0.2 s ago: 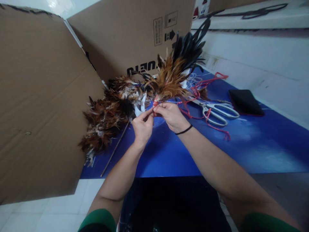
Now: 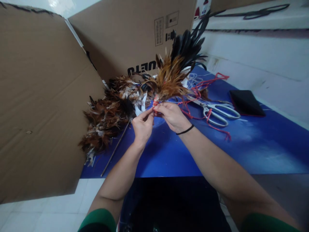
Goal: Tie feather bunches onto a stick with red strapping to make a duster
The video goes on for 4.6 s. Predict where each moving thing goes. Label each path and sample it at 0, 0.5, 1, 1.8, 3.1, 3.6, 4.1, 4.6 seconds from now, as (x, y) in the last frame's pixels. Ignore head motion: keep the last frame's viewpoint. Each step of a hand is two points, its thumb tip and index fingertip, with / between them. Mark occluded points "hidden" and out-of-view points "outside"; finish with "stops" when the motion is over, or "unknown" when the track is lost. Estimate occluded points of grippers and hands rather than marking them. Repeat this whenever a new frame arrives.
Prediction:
right hand: (153, 108)/(156, 111) (154, 110)/(157, 109) (154, 112)/(157, 111) (155, 113)/(154, 109) (156, 111)/(155, 112) (155, 114)/(153, 113) stops

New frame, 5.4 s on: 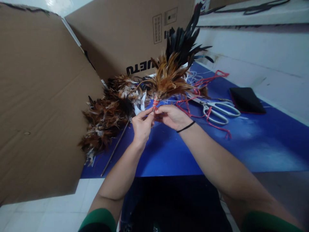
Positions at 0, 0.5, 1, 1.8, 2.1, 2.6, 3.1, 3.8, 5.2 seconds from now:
brown and black feather duster: (168, 75) (166, 75) (167, 74) (167, 74) (165, 74) (163, 73) (166, 73) (168, 73) (167, 69)
left hand: (156, 111)/(154, 107) (155, 111)/(154, 107) (156, 111)/(155, 107) (154, 111)/(153, 107) (153, 111)/(152, 107) (151, 110)/(151, 106) (151, 110)/(151, 106) (151, 111)/(153, 106) (148, 108)/(149, 108)
right hand: (156, 113)/(156, 112) (154, 111)/(157, 112) (156, 112)/(159, 112) (154, 111)/(157, 112) (152, 110)/(155, 109) (152, 108)/(154, 109) (152, 108)/(153, 108) (151, 111)/(153, 107) (151, 110)/(149, 109)

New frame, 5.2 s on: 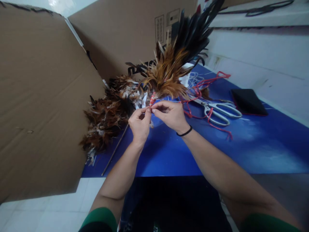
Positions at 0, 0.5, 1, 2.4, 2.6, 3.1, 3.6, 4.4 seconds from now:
right hand: (153, 110)/(151, 109) (154, 110)/(152, 111) (154, 110)/(155, 111) (156, 108)/(157, 112) (157, 108)/(159, 110) (158, 107)/(158, 110) (153, 107)/(156, 110) (161, 105)/(161, 107)

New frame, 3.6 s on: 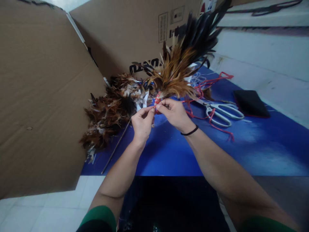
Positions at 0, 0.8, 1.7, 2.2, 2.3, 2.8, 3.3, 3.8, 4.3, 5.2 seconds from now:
right hand: (155, 106)/(157, 109) (162, 104)/(163, 106) (160, 106)/(160, 108) (159, 108)/(157, 111) (159, 108)/(156, 112) (161, 106)/(159, 110) (162, 105)/(160, 108) (159, 106)/(159, 109) (157, 109)/(160, 111) (157, 110)/(158, 113)

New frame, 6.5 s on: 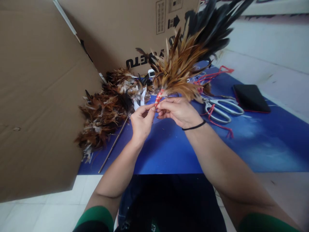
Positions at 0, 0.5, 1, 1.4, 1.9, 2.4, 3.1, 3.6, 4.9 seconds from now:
brown and black feather duster: (181, 63) (177, 62) (176, 62) (175, 62) (173, 61) (170, 62) (178, 64) (170, 65) (169, 66)
left hand: (156, 107)/(156, 105) (155, 104)/(154, 106) (153, 105)/(153, 106) (154, 106)/(154, 106) (155, 106)/(151, 103) (154, 105)/(149, 103) (156, 107)/(150, 105) (154, 105)/(152, 109) (155, 107)/(153, 110)

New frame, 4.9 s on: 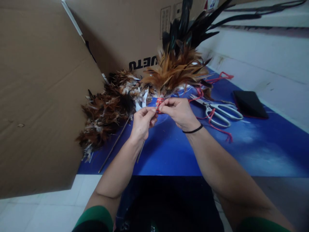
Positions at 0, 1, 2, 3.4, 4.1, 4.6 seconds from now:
brown and black feather duster: (173, 70) (171, 69) (172, 70) (178, 69) (176, 78) (173, 73)
left hand: (158, 109)/(156, 112) (158, 109)/(157, 112) (159, 107)/(157, 112) (169, 99)/(166, 102) (168, 104)/(165, 105) (168, 100)/(164, 105)
right hand: (159, 108)/(161, 110) (162, 107)/(160, 108) (160, 109)/(162, 111) (168, 101)/(168, 101) (166, 103)/(164, 104) (166, 102)/(167, 105)

